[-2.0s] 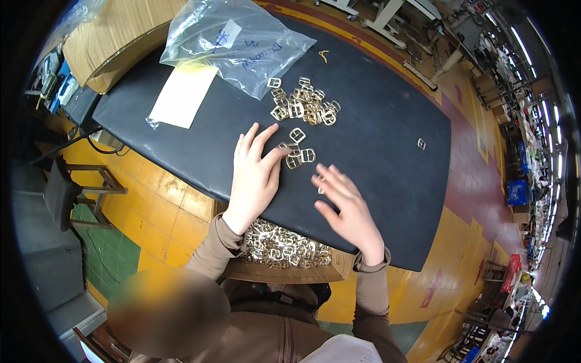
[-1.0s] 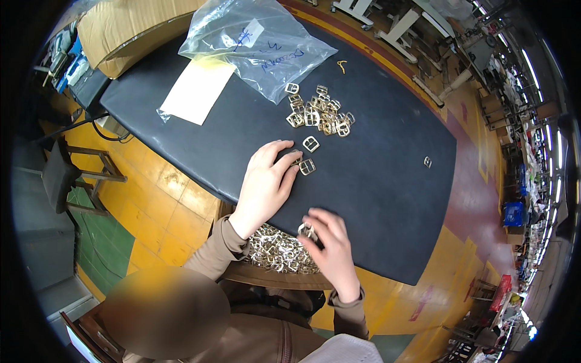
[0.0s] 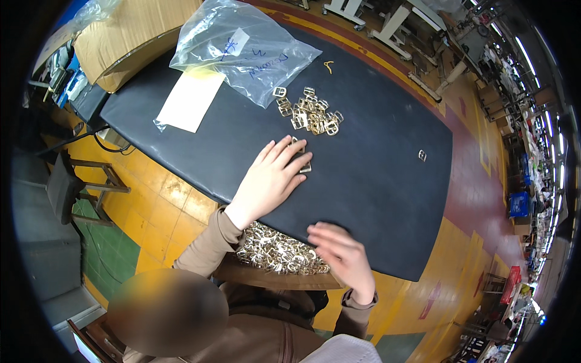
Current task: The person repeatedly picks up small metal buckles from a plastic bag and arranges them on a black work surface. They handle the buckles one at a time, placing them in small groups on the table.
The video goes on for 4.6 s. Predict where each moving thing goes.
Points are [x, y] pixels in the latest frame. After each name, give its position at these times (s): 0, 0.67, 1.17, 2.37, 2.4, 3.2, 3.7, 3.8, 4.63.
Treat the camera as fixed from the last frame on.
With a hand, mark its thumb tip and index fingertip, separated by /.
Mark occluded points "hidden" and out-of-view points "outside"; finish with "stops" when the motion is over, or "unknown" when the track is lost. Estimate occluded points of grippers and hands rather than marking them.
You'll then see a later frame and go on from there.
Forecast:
gold metal buckle: [298, 145] [300, 168] hidden hidden hidden hidden hidden hidden hidden
gold metal buckle: [305, 166] [313, 182] hidden hidden hidden hidden hidden hidden hidden
gold metal buckle: [280, 92] [280, 92] [280, 92] [294, 153] [297, 161] hidden hidden hidden hidden
gold metal buckle: hidden hidden [296, 141] [298, 170] [300, 177] hidden hidden hidden hidden
gold metal buckle: hidden hidden hidden [303, 140] [303, 140] [311, 150] hidden hidden hidden
left hand: [301, 177]/[309, 154] [299, 196]/[308, 174] [288, 157]/[293, 138] [295, 195]/[304, 169] [296, 206]/[306, 182] [303, 184]/[315, 154] [272, 153]/[279, 130] [294, 146]/[300, 124] [294, 182]/[305, 168]
right hand: [315, 247]/[310, 233] [319, 195]/[322, 183] [284, 249]/[275, 233] [334, 227]/[331, 213] [333, 221]/[330, 206] [303, 270]/[295, 255] [266, 216]/[263, 193] [269, 238]/[262, 219] [312, 199]/[321, 178]

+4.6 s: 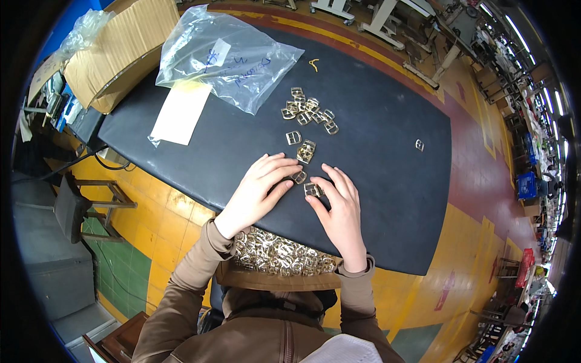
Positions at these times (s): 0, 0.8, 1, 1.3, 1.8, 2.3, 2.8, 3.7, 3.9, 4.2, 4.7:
gold metal buckle: [304, 156] [308, 167] [305, 167] [306, 168] [306, 168] [305, 165] hidden hidden hidden hidden hidden
gold metal buckle: [309, 147] [318, 165] [316, 163] [323, 176] hidden hidden hidden hidden hidden hidden hidden
gold metal buckle: hidden hidden hidden hidden hidden hidden hidden hidden [321, 150] [310, 188] [309, 197]
gold metal buckle: hidden hidden hidden hidden hidden hidden hidden hidden hidden [313, 159] [318, 188]
left hand: [288, 184]/[299, 170] [295, 184]/[314, 160] [294, 182]/[305, 152] [292, 180]/[303, 162] [291, 170]/[298, 155] [281, 154]/[283, 135] [293, 159]/[301, 134] [319, 136]/[321, 108] [314, 173]/[323, 145] [300, 205]/[311, 180] [283, 182]/[288, 162]
right hand: [309, 200]/[316, 178] [304, 251]/[295, 234] [313, 181]/[313, 162] [320, 180]/[325, 170] [298, 238]/[296, 216] [290, 191]/[291, 165] [283, 271]/[276, 254] [289, 279]/[280, 264] [319, 260]/[313, 245] [327, 187]/[322, 166] [314, 203]/[311, 179]

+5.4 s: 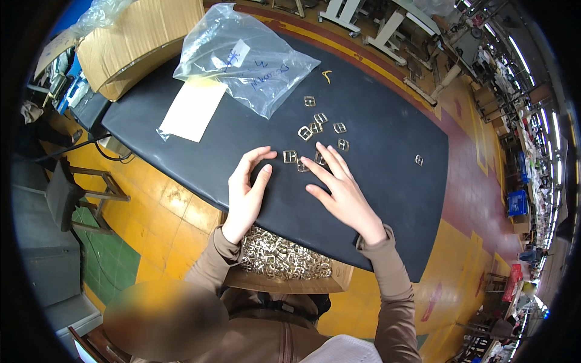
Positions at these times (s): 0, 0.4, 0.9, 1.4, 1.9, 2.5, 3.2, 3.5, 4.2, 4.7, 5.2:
gold metal buckle: [305, 133] [305, 133] [305, 133] [305, 133] [298, 147] hidden hidden hidden hidden hidden hidden
left hand: [268, 167]/[267, 148] [270, 170]/[271, 151] [267, 167]/[268, 150] [264, 168]/[268, 154] [257, 167]/[262, 157] [255, 166]/[260, 158] [252, 166]/[257, 159] [250, 163]/[256, 157] [261, 163]/[268, 154] [233, 78]/[237, 69] [204, 133]/[203, 124]
right hand: [309, 193]/[303, 168] [294, 257]/[285, 230] [333, 150]/[332, 127] [291, 273]/[275, 249] [286, 179]/[280, 156] [296, 210]/[290, 196] [292, 269]/[281, 240] [397, 177]/[411, 155] [290, 144]/[285, 125] [303, 274]/[286, 250] [317, 229]/[300, 220]

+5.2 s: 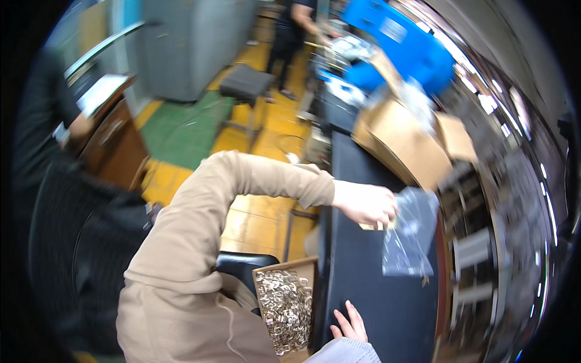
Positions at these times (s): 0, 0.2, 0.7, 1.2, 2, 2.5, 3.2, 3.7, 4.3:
left hand: [374, 228]/[378, 224] [313, 214]/[317, 209] [262, 127]/[267, 120] [228, 265]/[224, 260] [221, 269]/[219, 263] [221, 287]/[223, 267] [240, 295]/[249, 268] [231, 263]/[227, 266] [234, 265]/[231, 268]
right hand: [329, 327]/[334, 313] [318, 296]/[316, 283] [301, 285]/[298, 274] [325, 273]/[326, 259] [314, 293]/[313, 282] [255, 318]/[259, 306] [304, 269]/[303, 258] [303, 253]/[301, 242] [308, 241]/[305, 230]

